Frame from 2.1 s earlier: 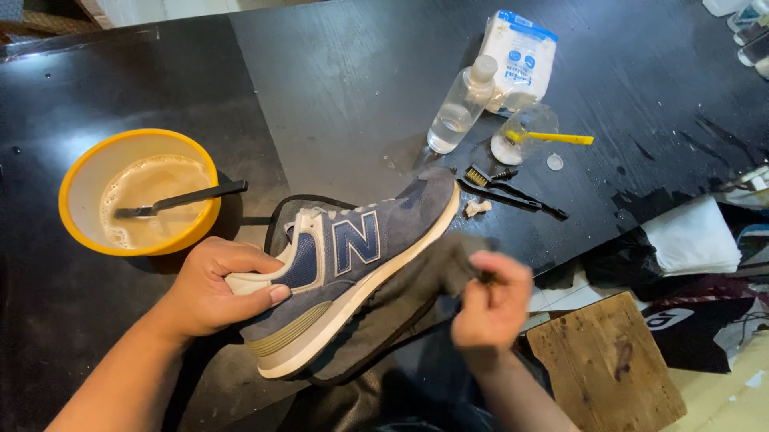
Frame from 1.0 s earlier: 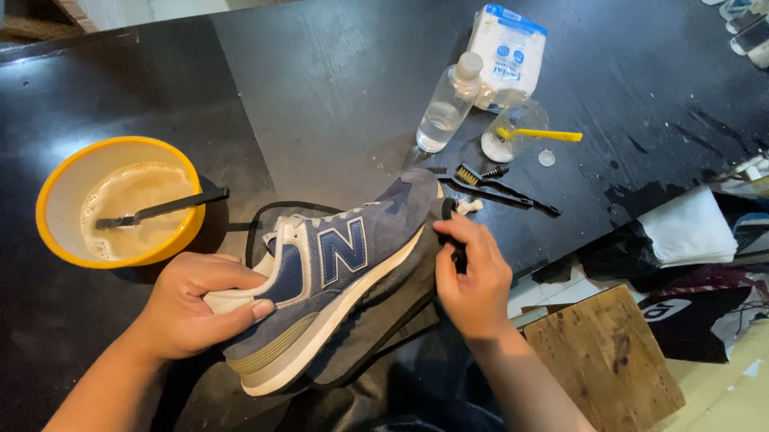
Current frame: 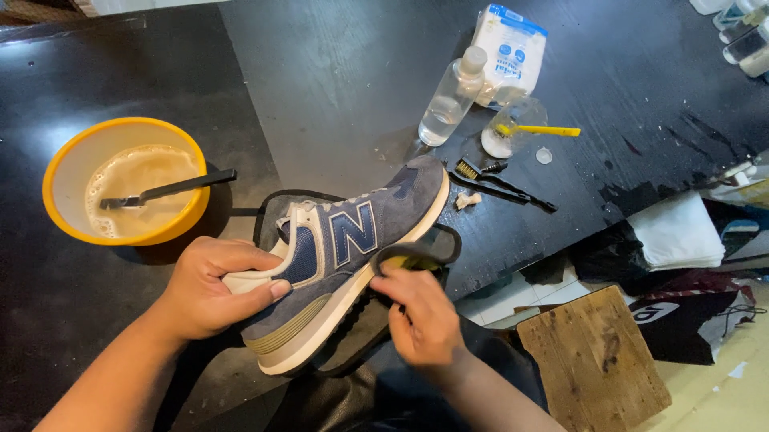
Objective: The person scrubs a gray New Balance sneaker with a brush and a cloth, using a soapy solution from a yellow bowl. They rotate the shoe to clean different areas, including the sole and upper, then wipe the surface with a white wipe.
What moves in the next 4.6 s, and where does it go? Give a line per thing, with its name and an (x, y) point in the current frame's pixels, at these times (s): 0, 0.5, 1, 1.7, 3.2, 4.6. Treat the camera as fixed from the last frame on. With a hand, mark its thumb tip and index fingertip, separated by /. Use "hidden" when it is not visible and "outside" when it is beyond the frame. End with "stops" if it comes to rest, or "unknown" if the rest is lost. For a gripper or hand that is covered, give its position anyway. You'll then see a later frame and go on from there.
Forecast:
gray New Balance sneaker: (345, 256) (323, 218) (323, 200) (373, 220) outside outside
gray cloth with black trim: (379, 306) (394, 291) (394, 293) (344, 279) stops
long black scrubbing brush: (169, 188) (169, 188) (169, 188) (169, 188) (146, 196) (187, 172)
left hand: (280, 287)/(285, 275) (281, 259)/(275, 243) (271, 276)/(264, 260) (329, 251)/(318, 197) unknown
right hand: (392, 299)/(370, 285) (492, 244)/(499, 227) (353, 259)/(368, 229) (396, 265)/(436, 203) (175, 187)/(161, 174) (249, 188)/(187, 170)

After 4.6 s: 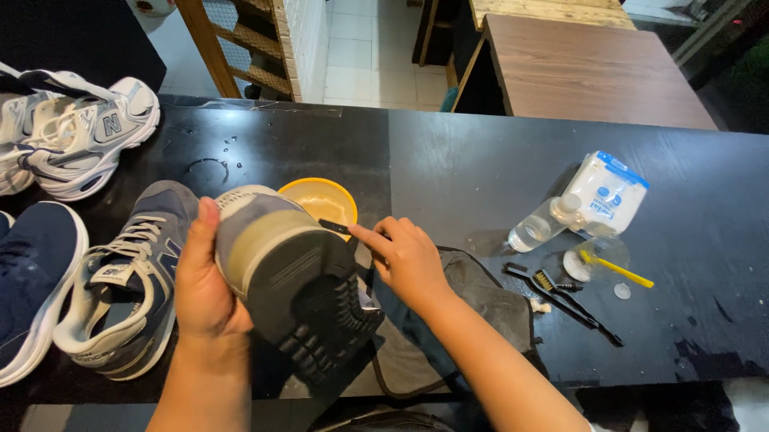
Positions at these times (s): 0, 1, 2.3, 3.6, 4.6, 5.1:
gray New Balance sneaker: (294, 282) (452, 270) (414, 245) (430, 272) (433, 280) (433, 283)
long black scrubbing brush: (354, 232) (505, 293) (492, 354) (531, 338) (514, 363) (495, 356)
left hand: (210, 197)/(256, 199) (452, 295)/(434, 256) (463, 305)/(446, 299) (459, 248)/(452, 263) (466, 255)/(454, 273) (465, 256)/(455, 273)
right hand: (380, 249)/(352, 228) (489, 304)/(482, 287) (460, 343)/(469, 345) (468, 325)/(478, 332) (566, 395)/(558, 412) (445, 337)/(454, 345)

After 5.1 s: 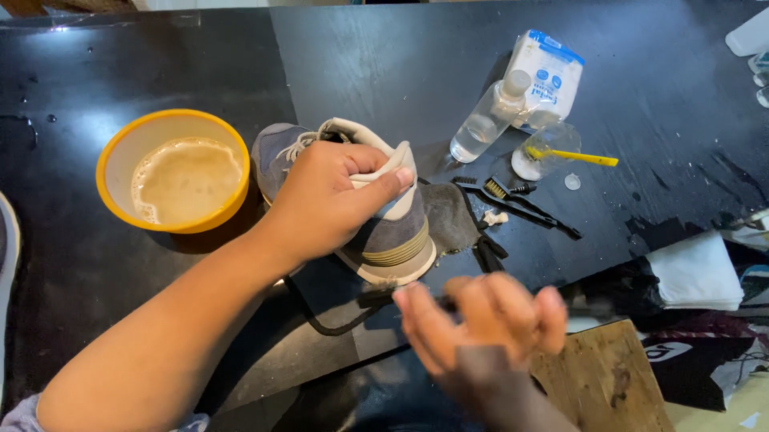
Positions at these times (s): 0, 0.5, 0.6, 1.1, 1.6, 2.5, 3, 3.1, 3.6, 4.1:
long black scrubbing brush: (475, 300) (485, 288) (544, 287) (520, 296) (476, 284) (544, 244) (526, 259) (484, 263) (539, 231) (521, 244)
left hand: (408, 172)/(398, 201) (403, 170)/(393, 203) (405, 172)/(398, 201) (408, 175)/(399, 203) (405, 177)/(389, 207) (404, 174)/(396, 202) (399, 171)/(381, 203) (401, 171)/(379, 201) (402, 172)/(390, 202) (403, 174)/(385, 207)
right hand: (402, 289)/(416, 295) (417, 279)/(434, 302) (466, 275)/(482, 289) (456, 288)/(473, 280) (414, 281)/(429, 289) (479, 246)/(489, 250) (464, 261)/(470, 258) (439, 272)/(444, 268) (478, 239)/(487, 241) (476, 248)/(481, 249)

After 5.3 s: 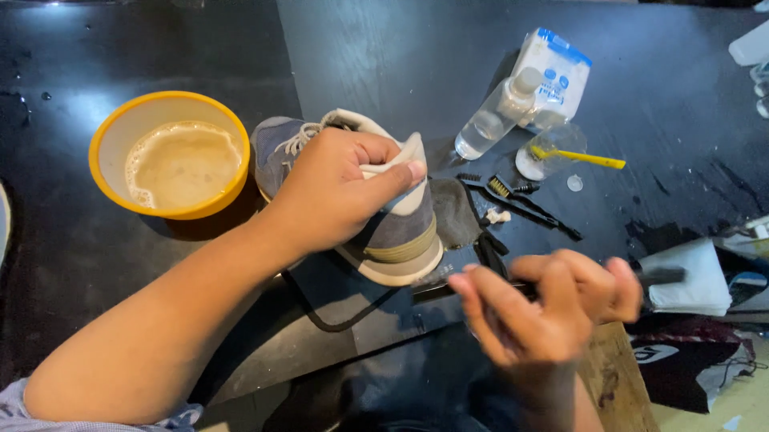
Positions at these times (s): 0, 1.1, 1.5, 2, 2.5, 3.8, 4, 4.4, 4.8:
gray New Balance sneaker: (375, 217) (378, 230) (378, 229) (379, 231) (379, 233) (383, 231) stops
long black scrubbing brush: (541, 284) (542, 301) (568, 299) (501, 321) (466, 311) (490, 307) (588, 313) (590, 314) (552, 317)
left hand: (418, 170)/(390, 205) (423, 179)/(393, 214) (422, 178)/(399, 213) (423, 178)/(401, 212) (423, 179)/(391, 212) (425, 180)/(407, 212) (423, 178)/(407, 211) (425, 176)/(398, 212) (422, 177)/(404, 210)
right hand: (469, 264)/(479, 268) (449, 287)/(478, 284) (467, 276)/(499, 286) (433, 308)/(470, 287) (380, 292)/(411, 312) (410, 292)/(424, 296) (480, 289)/(496, 287) (482, 283)/(499, 295) (462, 293)/(477, 300)

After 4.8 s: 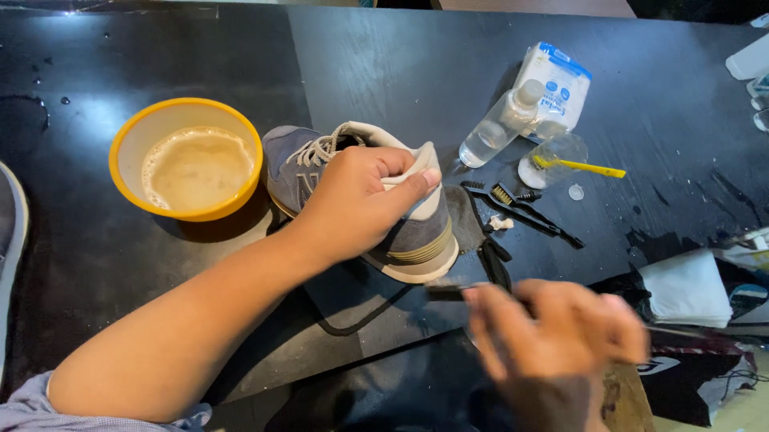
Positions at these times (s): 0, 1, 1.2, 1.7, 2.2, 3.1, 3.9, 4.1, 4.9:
gray New Balance sneaker: (394, 224) (390, 220) (385, 220) (393, 229) (406, 236) (410, 229) stops
long black scrubbing brush: (559, 312) (595, 287) (526, 296) (533, 256) (529, 253) (498, 274) (489, 260) (515, 249) (525, 272)
left hand: (433, 177)/(415, 208) (430, 171)/(413, 202) (422, 169)/(395, 199) (426, 191)/(392, 215) (439, 201)/(402, 226) (426, 196)/(401, 218) (426, 194)/(401, 217) (429, 195)/(403, 218) (431, 198)/(401, 220)
right hand: (471, 290)/(485, 296) (520, 274)/(532, 276) (472, 289)/(479, 289) (496, 268)/(500, 269) (502, 263)/(499, 266) (489, 267)/(490, 273) (484, 259)/(479, 265) (493, 242)/(493, 250) (502, 259)/(499, 264)

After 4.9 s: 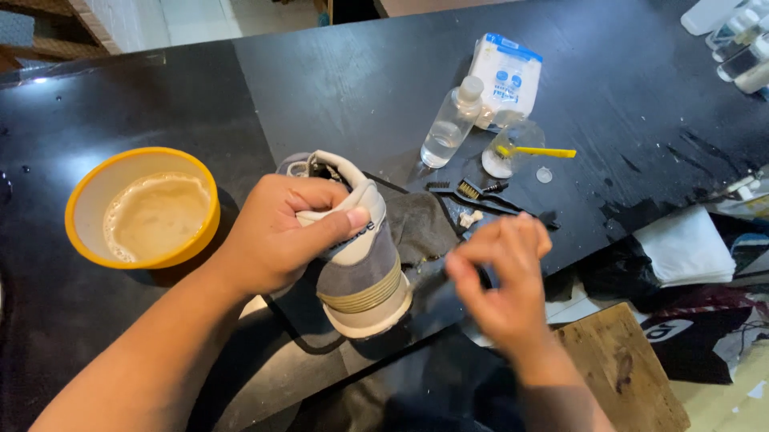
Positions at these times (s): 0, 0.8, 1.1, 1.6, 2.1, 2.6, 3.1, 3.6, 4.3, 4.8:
gray New Balance sneaker: (352, 250) (354, 252) (355, 248) (354, 251) (359, 256) (363, 256) (363, 261) (360, 250) stops
long black scrubbing brush: (475, 270) (488, 294) (544, 255) (528, 286) (466, 318) (503, 289) (513, 269) (483, 255) (465, 257) (450, 272)
left hand: (364, 214)/(341, 239) (371, 215)/(352, 243) (375, 214)/(356, 242) (375, 213)/(357, 243) (378, 218)/(369, 243) (384, 223)/(375, 248) (387, 226)/(368, 253) (377, 215)/(361, 244) (371, 209)/(357, 239) (377, 215)/(355, 242)
right hand: (451, 260)/(450, 265) (443, 288)/(447, 289) (469, 265)/(477, 268) (462, 283)/(466, 287) (416, 323)/(416, 320) (455, 290)/(459, 294) (470, 274)/(476, 274) (466, 261)/(462, 264) (453, 248)/(454, 261) (437, 273)/(435, 274)

